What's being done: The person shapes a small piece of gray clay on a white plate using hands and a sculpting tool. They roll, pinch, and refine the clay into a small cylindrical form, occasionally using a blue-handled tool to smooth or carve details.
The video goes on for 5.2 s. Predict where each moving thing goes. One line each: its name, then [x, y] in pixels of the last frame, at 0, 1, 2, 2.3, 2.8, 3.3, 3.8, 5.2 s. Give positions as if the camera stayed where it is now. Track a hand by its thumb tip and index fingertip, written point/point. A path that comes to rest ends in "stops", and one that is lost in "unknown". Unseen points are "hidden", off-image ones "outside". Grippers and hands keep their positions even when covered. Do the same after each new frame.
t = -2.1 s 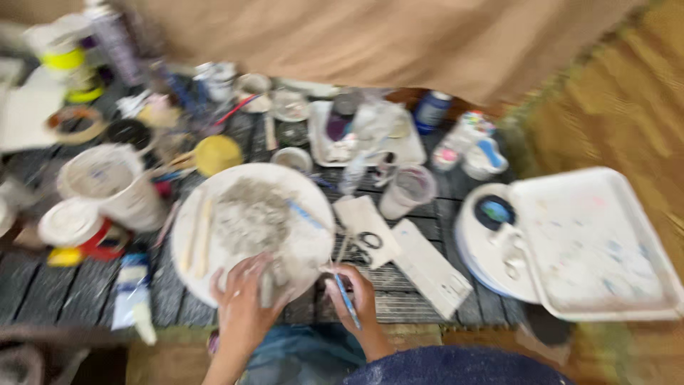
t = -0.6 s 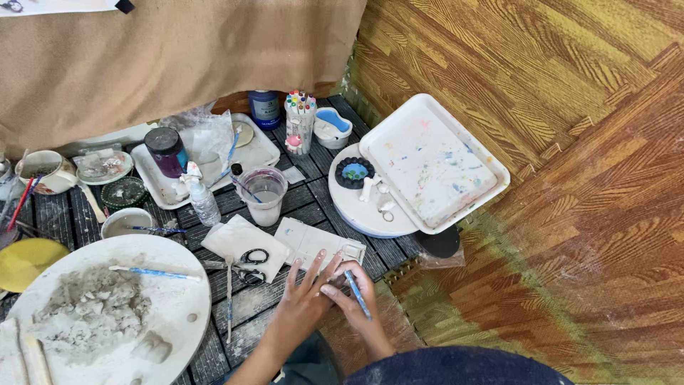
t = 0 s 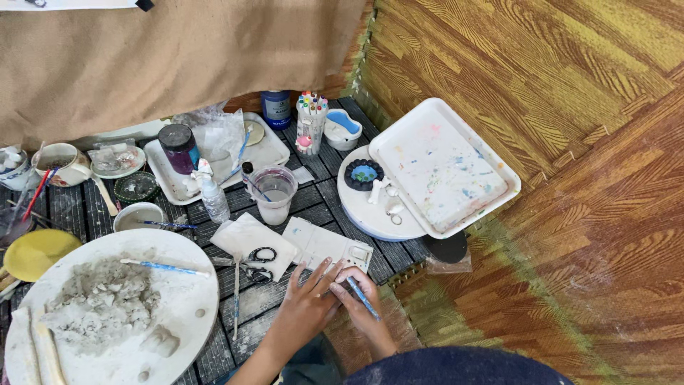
blue-handled sculpting tool: [362, 297] [350, 300] [346, 297] [303, 297] [253, 316] [174, 351] [170, 352] [177, 348]
small cylindrical gray clay piece: [161, 341] [161, 341] [161, 341] [161, 341] [167, 338] [176, 343] stops
left hand: [338, 307]/[335, 293] [311, 303]/[312, 292] [287, 311]/[291, 296] [128, 384]/[120, 363] [132, 376]/[90, 353] [140, 367]/[103, 350] [134, 363]/[104, 353] [136, 362]/[100, 351]
right hand: [332, 287]/[338, 284] [321, 288]/[314, 286] [317, 286]/[319, 277] [274, 287]/[281, 276] [222, 300]/[213, 303] [148, 343]/[139, 339] [141, 342]/[134, 338] [146, 342]/[146, 332]

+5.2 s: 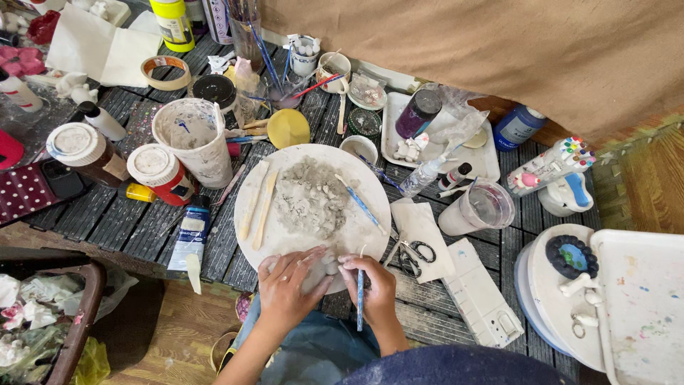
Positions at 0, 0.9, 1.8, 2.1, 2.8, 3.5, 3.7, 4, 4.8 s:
blue-handled sculpting tool: [360, 292] [352, 297] [372, 294] [370, 292] [371, 292] [370, 293] [371, 294] [400, 286] [381, 282]
right hand: [340, 267]/[348, 262] [345, 272]/[346, 268] [346, 281]/[356, 280] [343, 278]/[354, 280] [347, 278]/[357, 281] [348, 280]/[357, 282] [347, 280]/[357, 282] [377, 263]/[382, 263] [362, 268]/[368, 263]

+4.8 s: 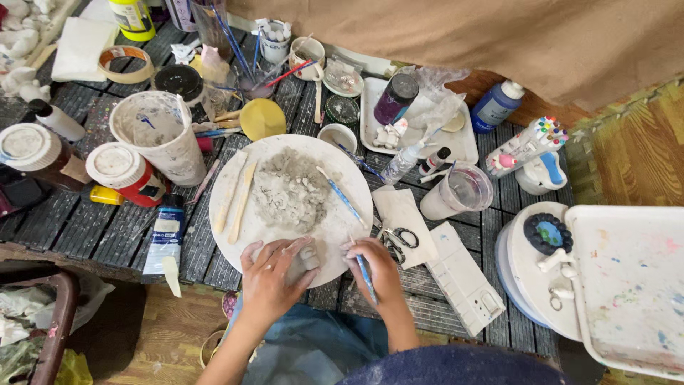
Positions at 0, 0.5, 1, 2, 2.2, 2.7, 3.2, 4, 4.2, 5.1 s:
blue-handled sculpting tool: [364, 273] [375, 297] [367, 248] [342, 256] stops
tiny gray clay ball: [346, 247] [347, 274] hidden hidden hidden hidden hidden hidden hidden hidden
thin dark blue paintbrush: [361, 163] [361, 163] [361, 163] [359, 145] [361, 147] [381, 260] [368, 263] [360, 163] stops
left hand: [315, 270]/[306, 237] [338, 295]/[337, 280] [306, 277]/[306, 264] [299, 271]/[297, 255] [296, 271]/[296, 255] [296, 266]/[295, 252] [295, 267]/[294, 252] [291, 270]/[289, 256] [306, 278]/[307, 264] [309, 269]/[307, 254]
right hand: [347, 260]/[352, 254] [348, 281]/[354, 282] [374, 229]/[359, 208] [368, 141]/[366, 137] [376, 146]/[376, 141] [424, 259]/[413, 259] [407, 259]/[396, 259] [460, 245]/[481, 245] [340, 278]/[335, 271] [326, 285]/[331, 275]

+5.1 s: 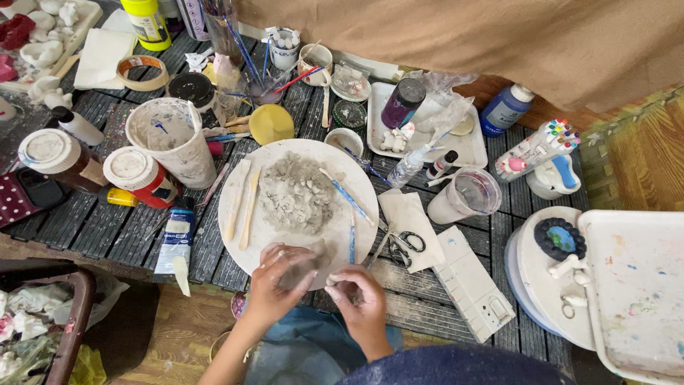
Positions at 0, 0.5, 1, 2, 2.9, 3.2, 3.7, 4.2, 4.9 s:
left hand: [313, 272]/[311, 257] [308, 272]/[307, 252] [309, 279]/[311, 249] [317, 278]/[313, 242] [320, 280]/[312, 242] [319, 278]/[312, 243] [316, 279]/[311, 242] [317, 279]/[312, 242] [321, 284]/[324, 263]
right hand: [330, 288]/[335, 278] [336, 267]/[335, 255] [329, 272]/[335, 257] [327, 272]/[329, 258] [327, 282]/[327, 266] [329, 277]/[327, 263] [326, 274]/[332, 260] [326, 274]/[329, 259] [329, 275]/[334, 262]

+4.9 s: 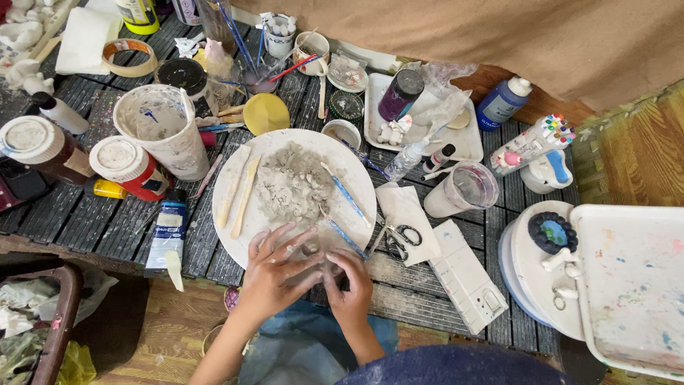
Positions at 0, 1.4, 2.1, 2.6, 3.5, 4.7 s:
blue-handled sculpting tool: [343, 234] [343, 234] [343, 234] [345, 237] [374, 288] [361, 288]
left hand: [318, 277]/[322, 256] [304, 268]/[303, 247] [292, 264]/[301, 241] [285, 276]/[281, 254] [324, 264]/[311, 236] [330, 260]/[314, 239]
right hand: [326, 269]/[332, 255] [335, 266]/[331, 257] [325, 271]/[319, 257] [347, 249]/[358, 235] [376, 288]/[376, 289] [351, 281]/[352, 276]

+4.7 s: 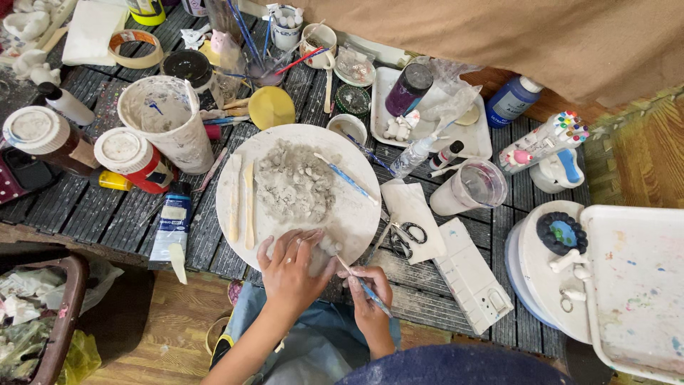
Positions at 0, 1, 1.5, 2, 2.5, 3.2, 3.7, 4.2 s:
blue-handled sculpting tool: [367, 289] [369, 290] [364, 288] [367, 291] [367, 289] [369, 288] [369, 288] [391, 286]
right hand: [353, 278]/[354, 274] [355, 281]/[356, 276] [350, 279]/[353, 275] [352, 280]/[354, 276] [352, 280]/[354, 276] [352, 279]/[354, 274] [354, 279]/[355, 275] [376, 277]/[378, 272]

